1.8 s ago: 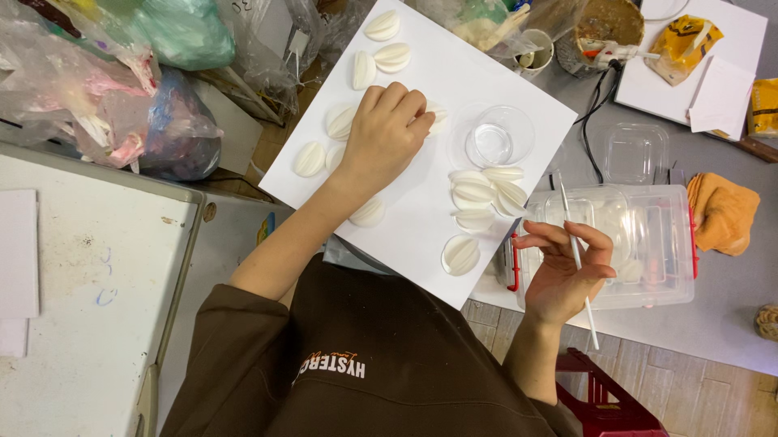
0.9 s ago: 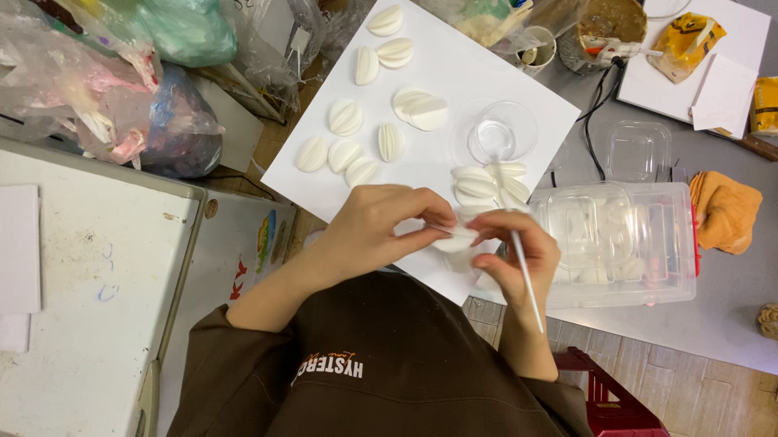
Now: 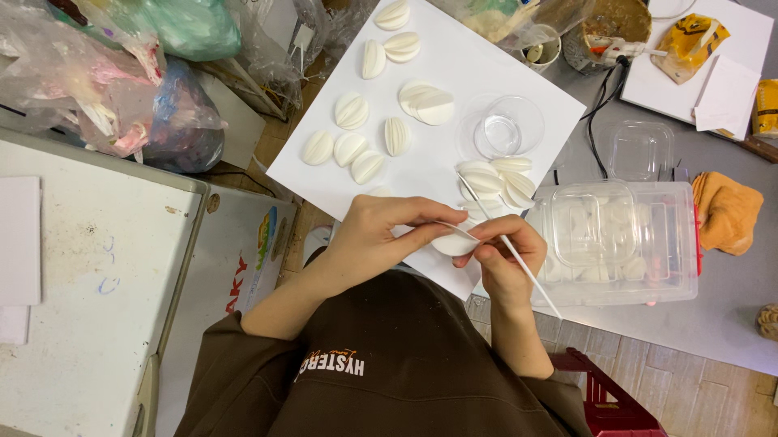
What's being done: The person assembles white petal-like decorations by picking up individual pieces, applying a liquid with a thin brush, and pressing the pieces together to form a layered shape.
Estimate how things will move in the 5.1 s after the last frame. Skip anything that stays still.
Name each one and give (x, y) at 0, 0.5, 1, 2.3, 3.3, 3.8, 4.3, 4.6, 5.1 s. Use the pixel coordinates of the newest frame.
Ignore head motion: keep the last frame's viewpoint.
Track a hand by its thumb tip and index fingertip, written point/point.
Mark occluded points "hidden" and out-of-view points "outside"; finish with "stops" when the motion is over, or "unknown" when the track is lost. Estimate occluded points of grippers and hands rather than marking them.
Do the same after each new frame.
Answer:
thin white brush: (509, 246) (481, 239) (501, 252) (571, 167) (536, 248) (575, 133) (530, 252) (519, 264) (501, 230)
white folded petal piece: (456, 240) (469, 263) (450, 254) (395, 237) (422, 248) (416, 227) (426, 229) (425, 224) (451, 252)
left hand: (445, 232)/(461, 214) (443, 276)/(447, 263) (443, 275)/(439, 244) (368, 241)/(393, 228) (405, 254)/(421, 220) (410, 251)/(402, 179) (418, 237)/(445, 191) (415, 234)/(436, 185) (441, 275)/(452, 217)
right hand: (474, 245)/(476, 236) (519, 247)/(483, 249) (461, 253)/(471, 242) (552, 149)/(546, 165) (507, 231)/(502, 232) (537, 118)/(537, 127) (468, 233)/(469, 222) (460, 253)/(460, 244) (464, 249)/(486, 236)

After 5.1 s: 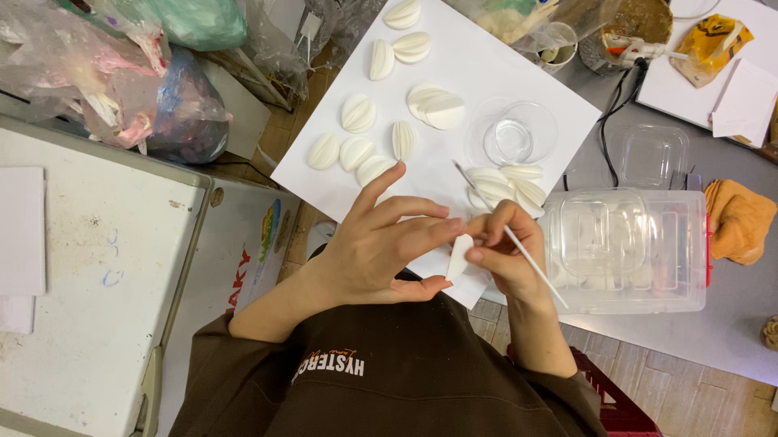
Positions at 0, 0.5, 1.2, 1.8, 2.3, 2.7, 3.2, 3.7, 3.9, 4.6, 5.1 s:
thin white brush: (511, 234) (554, 246) (552, 244) (550, 243) (554, 241) (549, 240) (543, 244) (543, 249) (537, 254) (529, 243) (499, 240)
white folded petal piece: (459, 256) (494, 241) (494, 237) (492, 237) (496, 231) (486, 208) (486, 213) (484, 218) (479, 224) (475, 241) (465, 209)
white folded petal piece: hidden hidden hidden hidden (462, 129) (468, 210) (470, 217) (473, 218) (470, 224) (467, 242) hidden
left hand: (449, 279)/(463, 222) (450, 100)/(449, 100) (446, 137)/(453, 122) (448, 131)/(454, 128) (454, 141)/(446, 138) (459, 211)/(452, 209) (463, 228)/(451, 224) (458, 216)/(457, 196) (460, 226)/(455, 202) (447, 246)/(452, 235) (446, 144)/(456, 120)
right hand: (472, 252)/(495, 240) (507, 237)/(537, 243) (506, 234)/(537, 241) (502, 232)/(532, 238) (506, 228)/(537, 235) (489, 219)/(529, 233) (487, 220)/(524, 238) (486, 226)/(524, 249) (481, 229)/(515, 257) (489, 228)/(488, 229) (451, 228)/(470, 198)

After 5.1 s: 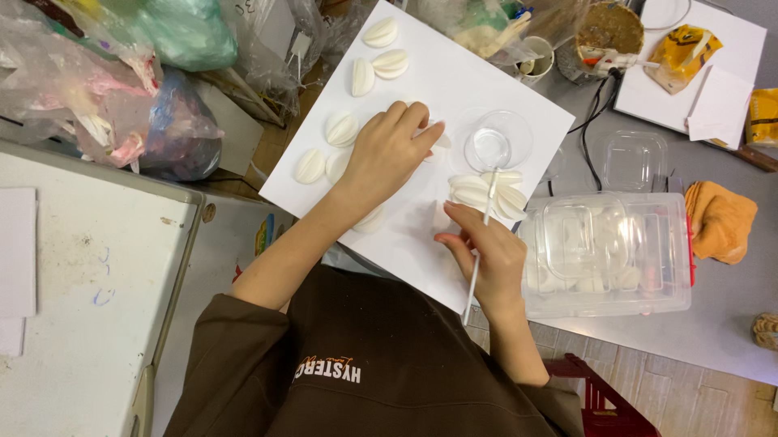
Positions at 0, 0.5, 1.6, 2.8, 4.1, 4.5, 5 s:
thin white brush: (480, 245) (493, 247) (475, 254) (492, 292) (531, 292) (551, 298) (469, 233)
white folded petal piece: (439, 141) (426, 147) (435, 289) (411, 260) (411, 267) (405, 265) (371, 236)
left hand: (427, 153)/(434, 131) (420, 152)/(417, 139) (410, 285)/(423, 272) (395, 278)/(404, 245) (385, 270)/(403, 255) (382, 268)/(400, 253) (353, 247)/(371, 223)
right hand: (435, 235)/(451, 205) (455, 227)/(463, 210) (472, 267)/(457, 267) (452, 284)/(440, 268) (501, 317)/(458, 279) (481, 287)/(468, 260) (453, 232)/(436, 214)

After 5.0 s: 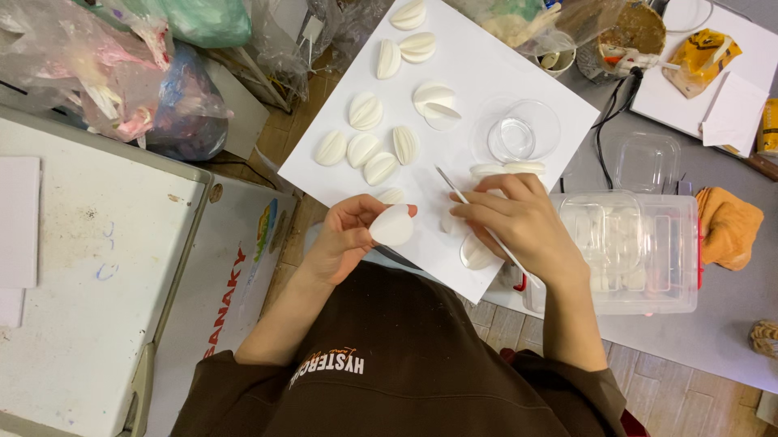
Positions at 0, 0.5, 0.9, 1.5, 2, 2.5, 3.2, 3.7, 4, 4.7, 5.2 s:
thin white brush: (487, 228) (487, 226) (508, 259) (479, 292) (480, 274) (479, 261) (479, 259) (484, 245) (488, 252) (493, 260) (487, 249)
white folded petal piece: (451, 216) (447, 221) (461, 243) (439, 258) (439, 250) (424, 244) (438, 241) (442, 232) (437, 252) (448, 231) (446, 241)
white folded petal piece: (391, 226) (425, 245) (425, 253) (432, 257) (435, 250) (423, 244) (437, 241) (441, 232) (436, 253) (447, 231) (445, 241)
left hand: (370, 236)/(388, 214) (407, 261)/(417, 229) (404, 270)/(413, 238) (419, 285)/(423, 248) (422, 251)/(432, 240) (426, 248)/(420, 233) (428, 247)/(431, 227) (431, 242)/(433, 217) (436, 270)/(450, 219) (438, 250)/(445, 217) (430, 243)/(441, 220)
right hand: (471, 226)/(456, 208) (453, 221)/(454, 207) (472, 250)/(481, 250) (451, 273)/(449, 270) (442, 258)/(453, 257) (433, 263)/(453, 237) (443, 246)/(451, 235) (448, 236)/(455, 222) (448, 249)/(453, 232) (449, 242)/(457, 234) (445, 253)/(457, 238)

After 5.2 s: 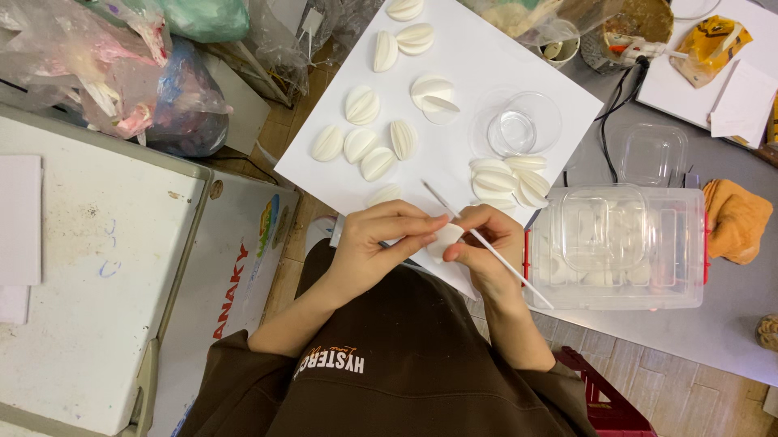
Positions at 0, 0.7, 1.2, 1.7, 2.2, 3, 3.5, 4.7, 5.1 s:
thin white brush: (487, 245) (580, 126) (570, 134) (530, 281) (525, 296) (529, 297) (492, 263) (542, 242) (542, 258)
white folded petal piece: (446, 238) (392, 233) (395, 235) (419, 247) (419, 247) (418, 247) (451, 279) (479, 214) (477, 229)
white folded petal piece: (440, 108) (440, 108) (440, 108) (440, 108) (440, 108) (440, 108) (440, 108) (472, 215) (475, 219)
left hand: (430, 239)/(441, 217) (384, 225)/(394, 207) (386, 224)/(396, 211) (406, 236)/(415, 221) (407, 237)/(418, 220) (407, 238)/(418, 221) (441, 263)/(443, 230) (456, 220)/(449, 216) (461, 217)/(450, 217)
right hand: (445, 250)/(457, 234) (542, 111)/(562, 128) (549, 114)/(555, 130) (502, 276)/(512, 265) (488, 288)/(492, 284) (491, 280)/(493, 282) (457, 271)/(455, 247) (490, 219)/(522, 231) (489, 240)/(522, 254)

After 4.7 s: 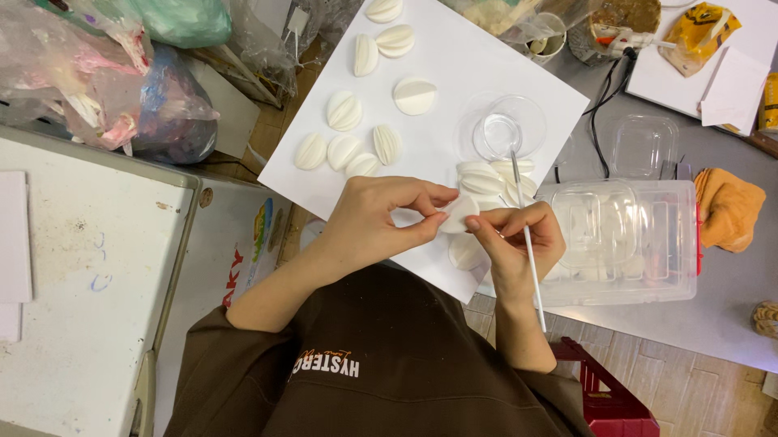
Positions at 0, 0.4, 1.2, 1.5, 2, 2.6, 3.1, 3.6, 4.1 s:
thin white brush: (528, 240) (528, 256) (529, 246) (531, 245) (533, 247) (541, 241) (533, 247) (518, 253) (524, 271)
white folded petal piece: (464, 214) (462, 229) (468, 216) (467, 215) (467, 217) (467, 235) (465, 222) (463, 213) (465, 235)
white folded petal piece: (451, 216) (452, 221) (458, 220) (456, 218) (455, 220) (450, 215) (451, 223) (460, 215) (464, 235)
left hand: (439, 221)/(431, 217) (443, 218)/(432, 218) (450, 235)/(444, 228) (438, 226)/(435, 225) (437, 223)/(433, 223) (432, 218)/(425, 221) (438, 228)/(432, 231) (449, 227)/(429, 242) (448, 238)/(447, 222)
right hand: (475, 218)/(508, 230) (475, 239)/(508, 253) (477, 217)/(512, 235) (478, 215)/(515, 237) (478, 218)/(516, 239) (484, 225)/(525, 236) (474, 222)/(515, 242) (466, 222)/(501, 249) (460, 243)/(503, 266)

